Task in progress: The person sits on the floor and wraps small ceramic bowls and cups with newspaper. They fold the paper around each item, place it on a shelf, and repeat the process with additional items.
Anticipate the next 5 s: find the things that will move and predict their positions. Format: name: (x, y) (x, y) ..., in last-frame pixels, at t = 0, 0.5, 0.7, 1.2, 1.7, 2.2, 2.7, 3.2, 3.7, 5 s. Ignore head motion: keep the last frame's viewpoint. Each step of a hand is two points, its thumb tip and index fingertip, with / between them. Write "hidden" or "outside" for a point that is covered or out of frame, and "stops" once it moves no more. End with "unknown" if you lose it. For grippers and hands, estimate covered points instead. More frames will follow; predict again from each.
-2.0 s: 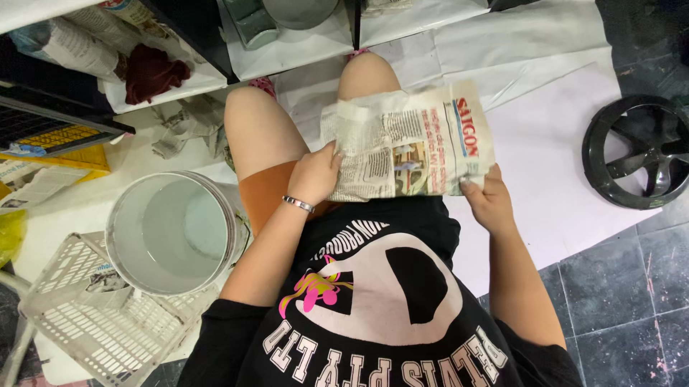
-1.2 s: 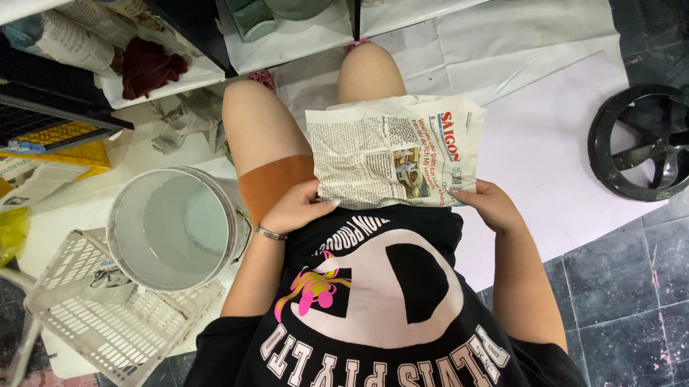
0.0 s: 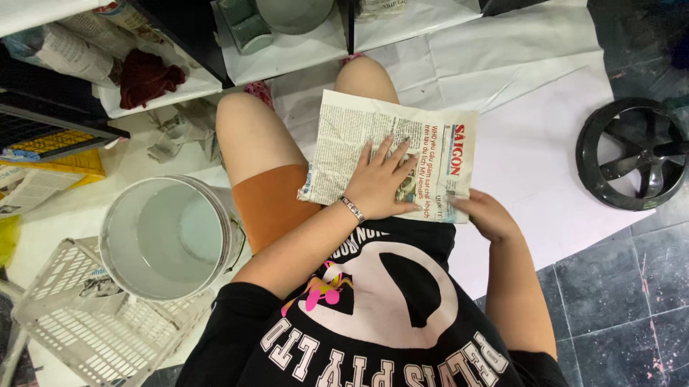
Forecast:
Saigon newspaper sheet: (392, 158) (393, 158) (397, 158) (402, 158) (416, 164) (407, 164) (402, 168) (400, 179) (399, 181) (390, 160)
left hand: (417, 208)/(416, 155) (413, 208)/(398, 139) (406, 204)/(391, 132) (401, 214)/(391, 143) (390, 205)/(373, 137) (416, 157)/(402, 112) (426, 215)/(439, 173) (372, 197)/(388, 178) (344, 210)/(370, 203) (340, 165)/(334, 180)
right hand: (453, 198)/(446, 195) (448, 161)/(453, 146) (453, 161)/(446, 157) (466, 166)/(471, 152) (473, 211)/(469, 214) (460, 224)/(451, 232) (492, 188)/(505, 148) (448, 210)/(430, 197) (443, 217)/(438, 209) (432, 171)/(453, 150)

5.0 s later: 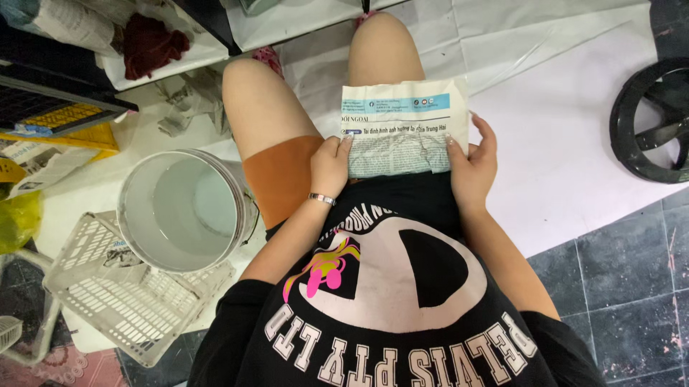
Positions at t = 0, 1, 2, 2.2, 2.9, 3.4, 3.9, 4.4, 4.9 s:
Saigon newspaper sheet: (404, 131) (420, 110) (415, 119) (424, 120) (412, 128) (415, 125) (419, 118) (410, 131) (412, 123)
left hand: (349, 137)/(343, 153) (370, 92)/(353, 42) (373, 181)/(400, 146) (379, 163)/(403, 149) (373, 171)/(395, 161) (371, 168)/(388, 161) (385, 180)/(397, 140) (375, 195)/(388, 187) (368, 169)/(372, 166)
right hand: (450, 143)/(474, 119) (459, 111)/(489, 60) (451, 163)/(451, 144) (453, 167)/(451, 142) (448, 172)/(452, 165) (450, 191)/(448, 167) (454, 172)/(465, 164) (453, 184)/(446, 171) (461, 157)/(459, 155)

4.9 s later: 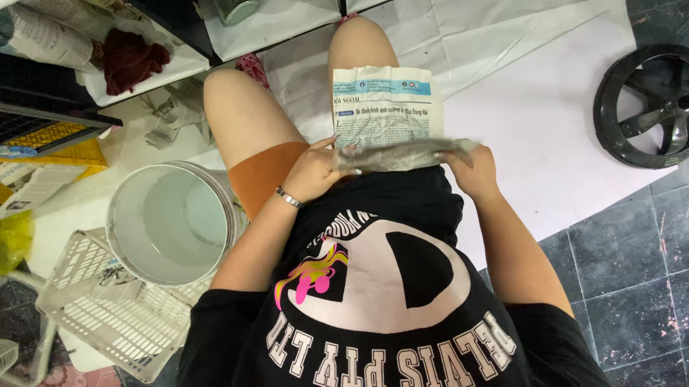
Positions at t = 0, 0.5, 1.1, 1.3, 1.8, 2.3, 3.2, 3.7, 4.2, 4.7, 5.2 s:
Saigon newspaper sheet: (392, 124) (387, 122) (379, 127) (373, 126) (381, 124) (390, 109) (411, 156) (401, 123) (393, 120) stops
left hand: (351, 172)/(356, 168) (341, 136)/(352, 147) (348, 137)/(356, 103) (401, 166)/(400, 120) (379, 138)/(337, 97) (345, 102)/(342, 94) (357, 192)/(368, 152) (375, 124)/(372, 102) (367, 124)/(352, 83) (355, 163)/(375, 154) (355, 167)/(386, 143)
right hand: (443, 154)/(441, 153) (439, 134)/(433, 132) (426, 134)/(435, 118) (425, 135)/(425, 121) (426, 133)/(428, 114) (397, 158)/(391, 131) (428, 167)/(420, 148) (416, 123)/(406, 105) (413, 123)/(439, 78) (427, 138)/(405, 138) (429, 151)/(408, 143)

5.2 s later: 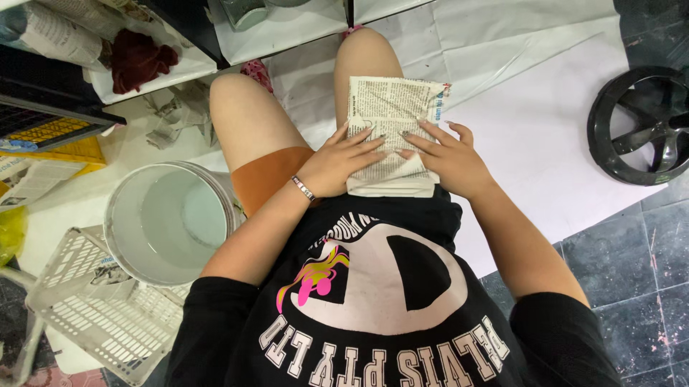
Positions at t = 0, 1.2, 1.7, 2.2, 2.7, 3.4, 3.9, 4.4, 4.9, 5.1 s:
Saigon newspaper sheet: (394, 137) (379, 127) (378, 133) (377, 128) (374, 129) (418, 51) (414, 6) hidden hidden hidden
left hand: (355, 175)/(386, 154) (360, 109)/(351, 119) (358, 111)/(353, 128) (352, 111)/(358, 128) (351, 111)/(347, 128) (325, 105)/(341, 120) (337, 116)/(344, 131) (334, 114)/(340, 128) (341, 118)/(348, 133) (345, 123)/(352, 137)
right hand: (427, 163)/(407, 154) (405, 131)/(384, 114) (404, 136)/(394, 116) (373, 137)/(379, 101) (388, 131)/(399, 91) (444, 65)/(441, 60) outside/(411, 4) (400, 2)/(399, 28) (387, 59)/(401, 74) (360, 45)/(374, 47)

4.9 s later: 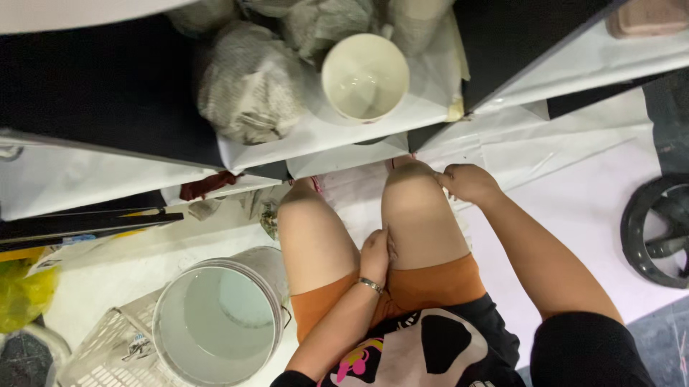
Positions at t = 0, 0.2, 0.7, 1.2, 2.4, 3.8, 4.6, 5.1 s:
crumpled newspaper wrapping: (250, 84) (250, 84) (250, 84) (247, 102) (367, 240) (384, 250) (380, 236) (387, 240)
left hand: (385, 226)/(391, 242) (389, 232)/(396, 248) (397, 239)/(404, 252) (401, 242)/(406, 253) (332, 242)/(357, 220) (358, 238)/(377, 230) (342, 234)/(362, 221) (345, 238)/(364, 227)
right hand: (435, 176)/(445, 185) (421, 192)/(431, 186) (275, 162)/(238, 116) (248, 148)/(226, 75) (390, 239)/(393, 214) (383, 242)/(382, 241) (424, 263)/(430, 254) (401, 237)/(400, 217)

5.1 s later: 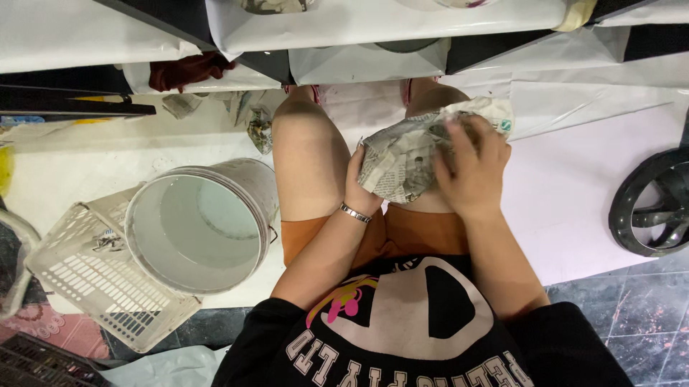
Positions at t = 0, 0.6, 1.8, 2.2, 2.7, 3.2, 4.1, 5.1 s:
Saigon newspaper sheet: hidden hidden hidden hidden hidden (586, 34) (614, 47) hidden
crumpled newspaper wrapping: (412, 154) (394, 151) (397, 127) (391, 119) (391, 118) (393, 113) (399, 115) (401, 116)
small white ceramic cup with colorful print: hidden (411, 158) (432, 50) hidden hidden hidden hidden hidden
left hand: (358, 146)/(383, 137) (347, 141)/(377, 129) (367, 141)/(373, 126) (366, 139)/(370, 123) (367, 139)/(372, 126) (363, 139)/(368, 124) (371, 141)/(376, 126) (373, 142)/(378, 129)
right hand: (438, 150)/(448, 124) (485, 154)/(472, 146) (452, 39)/(441, 51) (430, 36)/(417, 47) (424, 41)/(422, 46) (461, 71)/(461, 60) (536, 46)/(551, 32) (589, 25)/(592, 10)

